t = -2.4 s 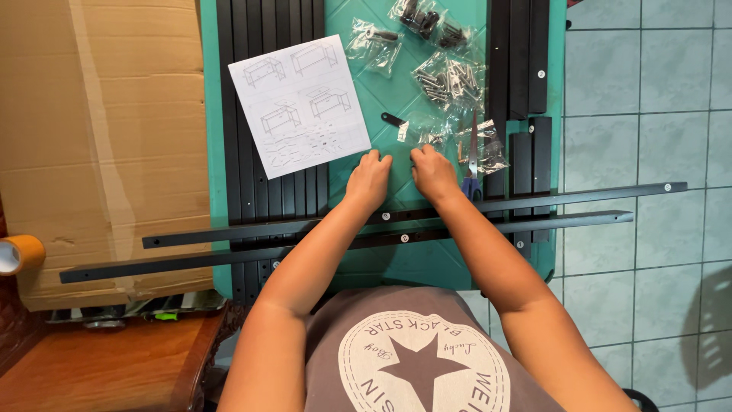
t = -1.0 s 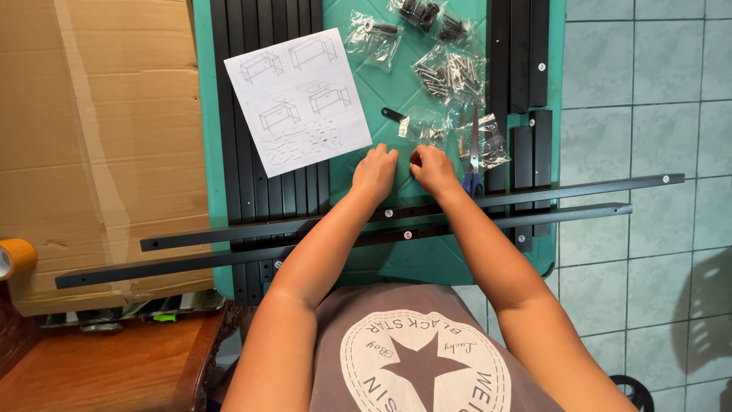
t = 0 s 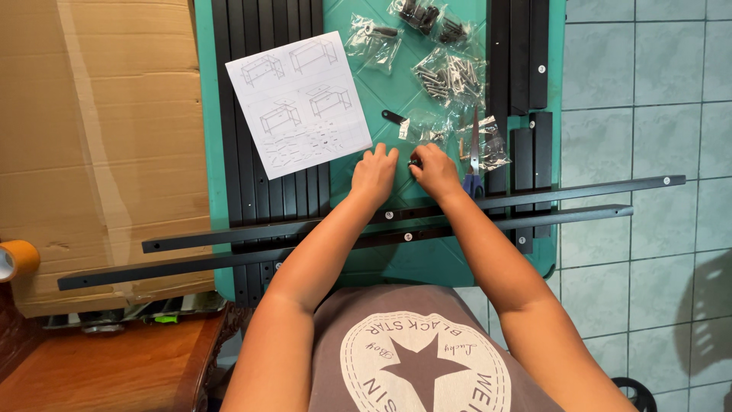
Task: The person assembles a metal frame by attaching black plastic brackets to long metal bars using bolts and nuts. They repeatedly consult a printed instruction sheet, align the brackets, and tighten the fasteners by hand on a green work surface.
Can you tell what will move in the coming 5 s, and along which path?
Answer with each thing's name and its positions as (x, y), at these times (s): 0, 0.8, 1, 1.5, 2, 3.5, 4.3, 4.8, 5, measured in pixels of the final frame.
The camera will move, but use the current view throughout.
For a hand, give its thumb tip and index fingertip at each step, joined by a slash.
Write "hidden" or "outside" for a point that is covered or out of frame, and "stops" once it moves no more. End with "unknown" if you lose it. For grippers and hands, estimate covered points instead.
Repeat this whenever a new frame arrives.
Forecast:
printed instruction sheet: (299, 105) (301, 108) (306, 102) (386, 105) (391, 140) (377, 152) (376, 160) (388, 162) (385, 157)
left hand: (386, 171)/(391, 158) (265, 137)/(236, 124) (265, 124)/(260, 115) (301, 99)/(297, 84) (303, 127)/(297, 116) (284, 121)/(279, 108) (282, 120)/(280, 103) (273, 129)/(284, 103) (270, 129)/(281, 102)
right hand: (410, 167)/(414, 159) (357, 134)/(365, 115) (364, 133)/(365, 119) (439, 198)/(449, 143) (485, 141)/(486, 126) (480, 127)/(480, 112) (481, 124)/(479, 111) (492, 121)/(491, 107) (488, 134)/(490, 102)

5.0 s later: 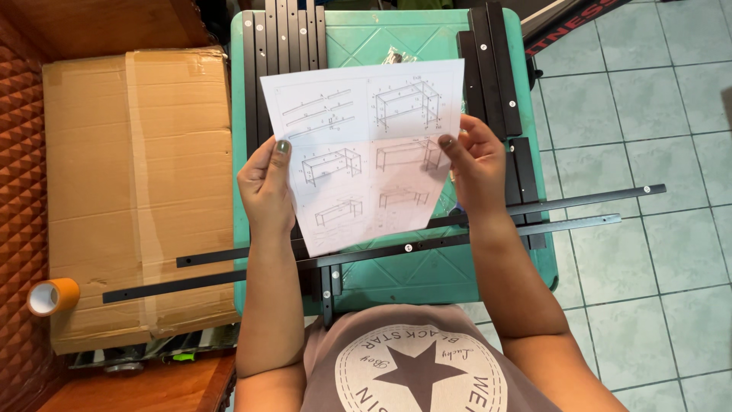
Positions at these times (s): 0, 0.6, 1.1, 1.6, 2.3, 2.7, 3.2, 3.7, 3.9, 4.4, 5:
printed instruction sheet: (366, 158) (356, 152) (357, 152) (357, 153) (374, 154) (342, 142) (300, 147) (318, 151) (320, 147) (324, 148) (323, 135)
left hand: (282, 145)/(290, 129) (268, 145)/(278, 129) (271, 146)/(278, 130) (270, 146)/(278, 131) (314, 183)/(308, 153) (291, 174)/(286, 154) (270, 170)/(267, 154) (283, 167)/(279, 151) (284, 162)/(280, 146) (284, 165)/(271, 150) (299, 167)/(293, 149)
right hand: (445, 138)/(444, 119) (425, 162)/(422, 149) (427, 164)/(424, 153) (426, 163)/(423, 152) (435, 153)/(433, 143) (427, 157)/(422, 145) (474, 159)/(467, 156) (483, 170)/(475, 166) (487, 171)/(480, 167) (498, 170)/(491, 166) (485, 176)/(483, 171)

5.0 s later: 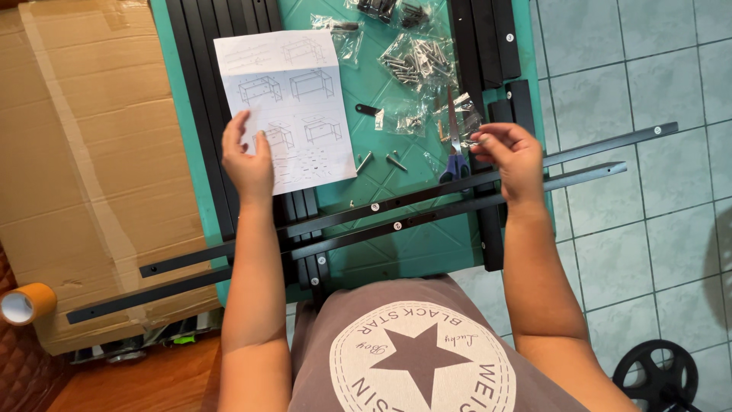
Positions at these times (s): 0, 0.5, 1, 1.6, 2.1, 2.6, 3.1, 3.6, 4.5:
silver bolt: (396, 162) (396, 160) (396, 157) (397, 196) (396, 196) (398, 192) (430, 169) (438, 168) (420, 201)
small flat black bracket: (367, 110) (367, 110) (367, 110) (367, 110) (367, 110) (367, 110) (367, 110) (363, 142) (355, 200)
long black metal bar: (406, 200) (406, 200) (406, 200) (392, 197) (391, 195) (394, 193) stops
left hand: (260, 135)/(248, 113) (318, 168)/(315, 150) (332, 193)/(332, 179) (385, 207)/(385, 192) (384, 205)/(386, 189) (393, 199)/(384, 184) (356, 117)/(363, 104) (354, 118)/(357, 115) (371, 199)/(367, 196)
right hand: (484, 136)/(483, 128) (393, 163)/(395, 154) (398, 150)/(402, 149) (400, 198)/(402, 189) (397, 198)/(399, 191) (403, 193)/(404, 183) (439, 166)/(440, 160) (446, 162)/(448, 155) (418, 188)/(411, 180)

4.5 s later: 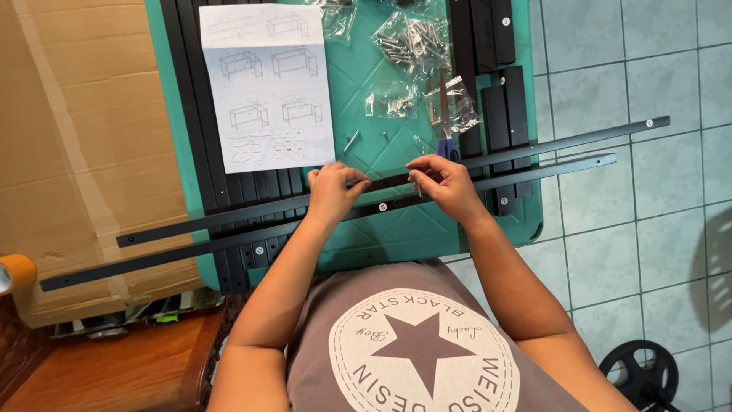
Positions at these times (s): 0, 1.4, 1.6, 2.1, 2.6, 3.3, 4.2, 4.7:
silver bolt: (417, 187) hidden hidden hidden hidden hidden (417, 142) (412, 152)
small flat black bracket: (352, 183) (351, 166) (335, 163) (345, 172) (347, 172) (348, 171) (378, 165) hidden
left hand: (367, 185)/(364, 182) (355, 170)/(353, 165) (335, 167)/(334, 159) (356, 199)/(348, 169) (362, 199)/(353, 172) (365, 181)/(350, 175) (365, 181)/(379, 157) (378, 175)/(380, 170)
right hand: (415, 174)/(409, 167) (424, 167)/(414, 164) (394, 187)/(387, 179) (382, 187)/(373, 188) (390, 172)/(392, 169) (404, 178)/(397, 164) (421, 156)/(408, 150) (413, 160)/(404, 146)

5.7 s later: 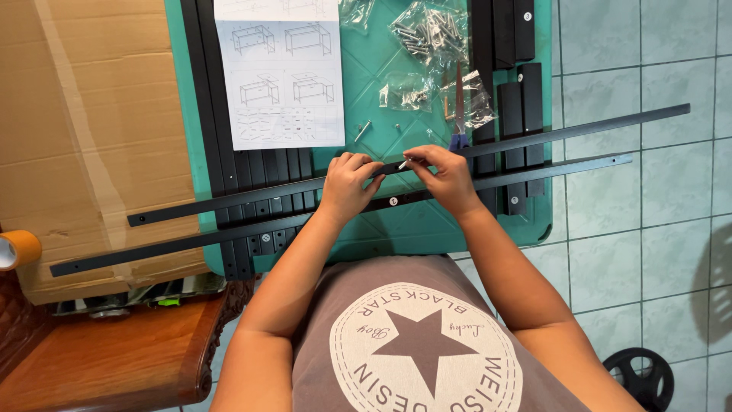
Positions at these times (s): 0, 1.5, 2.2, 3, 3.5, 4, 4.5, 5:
silver bolt: (404, 164) (400, 169) (404, 162) hidden hidden (434, 166) (435, 163) (449, 159)
left hand: (381, 176)/(381, 166) (382, 176)/(381, 167) (385, 180)/(381, 161) (259, 133)/(237, 115) (309, 139)/(304, 124) (382, 176)/(385, 169) (380, 175)/(371, 163) (377, 179)/(369, 157)
right hand: (408, 164)/(406, 152) (399, 172)/(396, 162) (408, 161)/(407, 152) (347, 102)/(359, 96) (400, 121)/(401, 119) (414, 171)/(411, 155) (416, 163)/(411, 158) (424, 163)/(421, 158)

